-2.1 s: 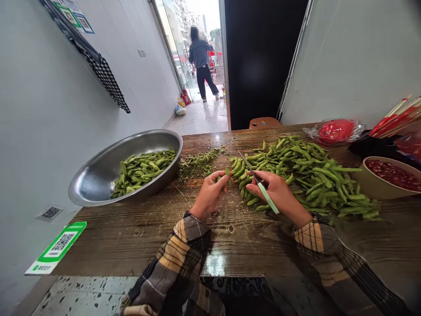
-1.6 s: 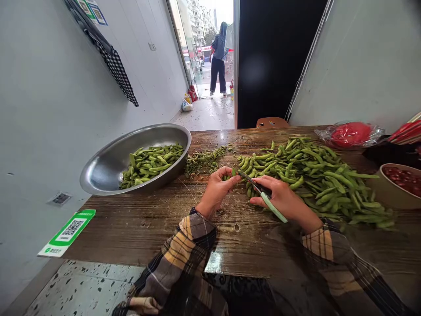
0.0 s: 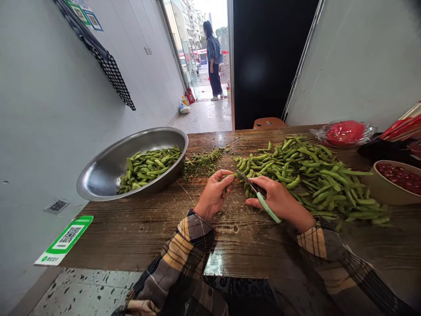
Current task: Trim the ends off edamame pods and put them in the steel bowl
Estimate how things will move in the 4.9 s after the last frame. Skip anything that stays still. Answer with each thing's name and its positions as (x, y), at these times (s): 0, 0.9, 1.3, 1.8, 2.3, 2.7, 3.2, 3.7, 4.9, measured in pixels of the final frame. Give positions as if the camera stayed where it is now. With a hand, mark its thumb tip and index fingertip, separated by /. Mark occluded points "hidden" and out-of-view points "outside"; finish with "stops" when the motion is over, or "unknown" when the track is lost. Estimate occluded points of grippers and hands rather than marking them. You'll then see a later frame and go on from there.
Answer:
scissors with mint green handles: (257, 193) (269, 179) (273, 175) (270, 177) (259, 192) (258, 193) (260, 196) (263, 189) (267, 182)
green edamame pod: (231, 176) (226, 185) hidden hidden hidden hidden hidden hidden hidden
green edamame pod: hidden hidden hidden (244, 182) (233, 171) (233, 181) (233, 183) (235, 174) (230, 179)
left hand: (236, 177)/(233, 176) (231, 171)/(228, 177) (255, 194)/(261, 189) (246, 187)/(245, 186) (237, 176)/(237, 174) (244, 185)/(244, 187) (242, 188)/(242, 188) (232, 174)/(229, 174) (232, 172)/(230, 177)
right hand: (247, 201)/(246, 183) (256, 180)/(257, 170) (260, 174)/(260, 166) (257, 177)/(258, 169) (249, 201)/(247, 182) (249, 204)/(247, 184) (250, 204)/(247, 191) (250, 195)/(249, 180) (254, 186)/(254, 175)

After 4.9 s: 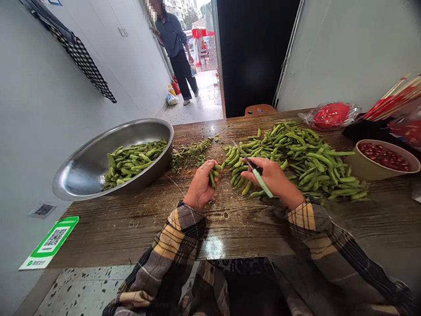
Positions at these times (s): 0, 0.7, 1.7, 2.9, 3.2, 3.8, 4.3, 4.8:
scissors with mint green handles: (253, 169) (254, 167) (246, 182) (245, 179) (244, 178) (250, 170) (269, 156) (265, 155)
green edamame pod: hidden (239, 178) (223, 173) (223, 165) (218, 166) hidden hidden hidden
left hand: (218, 162)/(217, 167) (238, 182)/(239, 184) (232, 173)/(231, 176) (224, 166)/(221, 168) (218, 163)/(215, 166) (142, 127)/(137, 120) (230, 166)/(232, 167) (254, 190)/(255, 190)
right hand: (241, 174)/(241, 163) (242, 171)/(242, 163) (236, 191)/(233, 178) (234, 186)/(233, 174) (234, 183)/(233, 172) (240, 175)/(240, 163) (256, 155)/(255, 149) (254, 155)/(252, 149)

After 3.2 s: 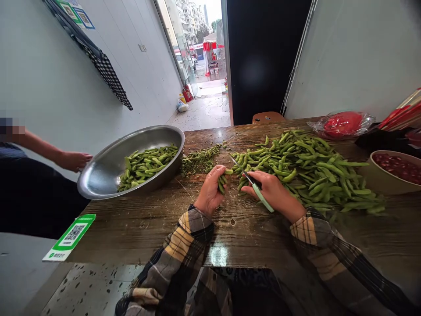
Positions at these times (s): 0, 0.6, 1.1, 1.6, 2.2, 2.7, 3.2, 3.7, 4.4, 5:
scissors with mint green handles: (253, 184) (259, 176) (279, 164) (275, 163) (267, 186) (265, 188) (263, 189) (266, 185) (265, 187) (270, 182)
green edamame pod: hidden hidden hidden hidden (244, 175) (242, 180) (241, 181) (241, 177) (243, 175) (229, 171)
left hand: (228, 169)/(225, 172) (160, 134)/(155, 127) (239, 172)/(241, 173) (263, 198)/(263, 197) (248, 176)/(248, 176) (254, 181)/(254, 181) (253, 182)/(253, 183) (239, 174)/(237, 173) (244, 177)/(243, 177) (227, 169)/(225, 170)
right hand: (243, 189)/(242, 178) (249, 181)/(249, 169) (266, 162)/(264, 156) (263, 162)/(261, 156) (258, 195)/(256, 176) (256, 203)/(252, 179) (256, 199)/(252, 181) (256, 193)/(255, 175) (254, 194)/(254, 175) (258, 187)/(258, 172)

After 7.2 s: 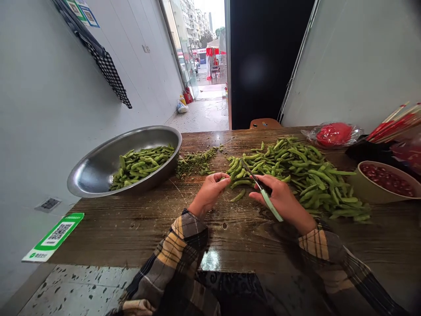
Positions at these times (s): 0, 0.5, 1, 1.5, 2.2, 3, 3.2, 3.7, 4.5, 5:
scissors with mint green handles: (262, 190) (258, 197) (259, 197) (258, 200) (260, 195) stops
green edamame pod: (227, 180) (231, 183) (232, 186) (236, 185) (237, 185) (228, 179) (231, 179) (228, 178) (232, 180) (231, 181)
left hand: (233, 179)/(231, 181) (239, 184)/(235, 185) (237, 180)/(240, 191) (241, 186)/(237, 196) (240, 187)/(242, 187) (229, 174)/(229, 173) (232, 176)/(232, 175) (236, 177)/(233, 176) (232, 175)/(229, 173) (235, 178)/(228, 177)
right hand: (250, 194)/(250, 179) (248, 208)/(245, 185) (249, 203)/(246, 188) (248, 208)/(245, 193) (250, 201)/(247, 190) (249, 200)/(247, 185) (248, 202)/(246, 185) (247, 201)/(245, 185) (247, 195)/(245, 187) (246, 195)/(243, 189)

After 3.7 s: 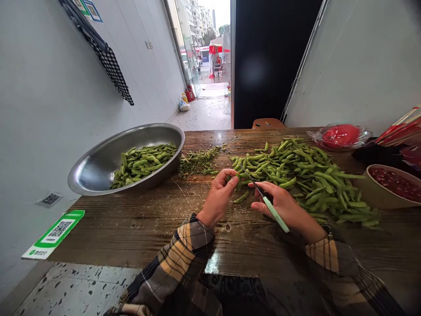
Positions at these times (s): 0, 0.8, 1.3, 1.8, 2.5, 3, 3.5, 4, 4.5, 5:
scissors with mint green handles: (264, 197) (264, 193) (263, 194) (263, 195) (260, 195) (278, 179) (277, 179) (278, 178) (273, 182) (273, 182)
green edamame pod: (232, 179) (236, 181) (235, 182) (235, 184) (224, 180) (157, 145) hidden hidden hidden hidden
green edamame pod: hidden hidden hidden hidden hidden hidden hidden (238, 170) (233, 172) (260, 196)
left hand: (240, 178)/(237, 176) (236, 176)/(233, 173) (240, 179)/(232, 178) (243, 181)/(235, 180) (230, 180)/(230, 179) (165, 149)/(162, 140) (240, 165)/(232, 166) (239, 174)/(238, 178) (231, 179)/(235, 184) (261, 201)/(257, 213)
right hand: (251, 203)/(249, 186) (252, 197)/(249, 188) (251, 197)/(247, 190) (250, 198)/(246, 192) (249, 195)/(246, 193) (270, 174)/(261, 172) (266, 176)/(261, 174) (267, 175)/(263, 173) (262, 183)/(257, 179) (263, 184)/(258, 177)

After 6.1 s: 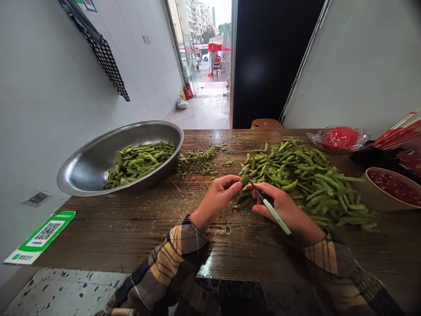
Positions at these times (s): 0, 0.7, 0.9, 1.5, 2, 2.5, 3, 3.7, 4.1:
green edamame pod: (243, 180) (240, 184) (231, 178) (235, 177) (235, 177) (227, 177) hidden hidden hidden
green edamame pod: hidden hidden hidden hidden hidden hidden (235, 184) (241, 179) (244, 187)
left hand: (245, 184)/(246, 185) (245, 188)/(242, 192) (236, 179)/(232, 180) (234, 178)/(232, 176) (235, 178)/(234, 178) (226, 174)/(225, 175) (232, 190)/(229, 190) (243, 183)/(239, 180) (247, 186)/(242, 186)

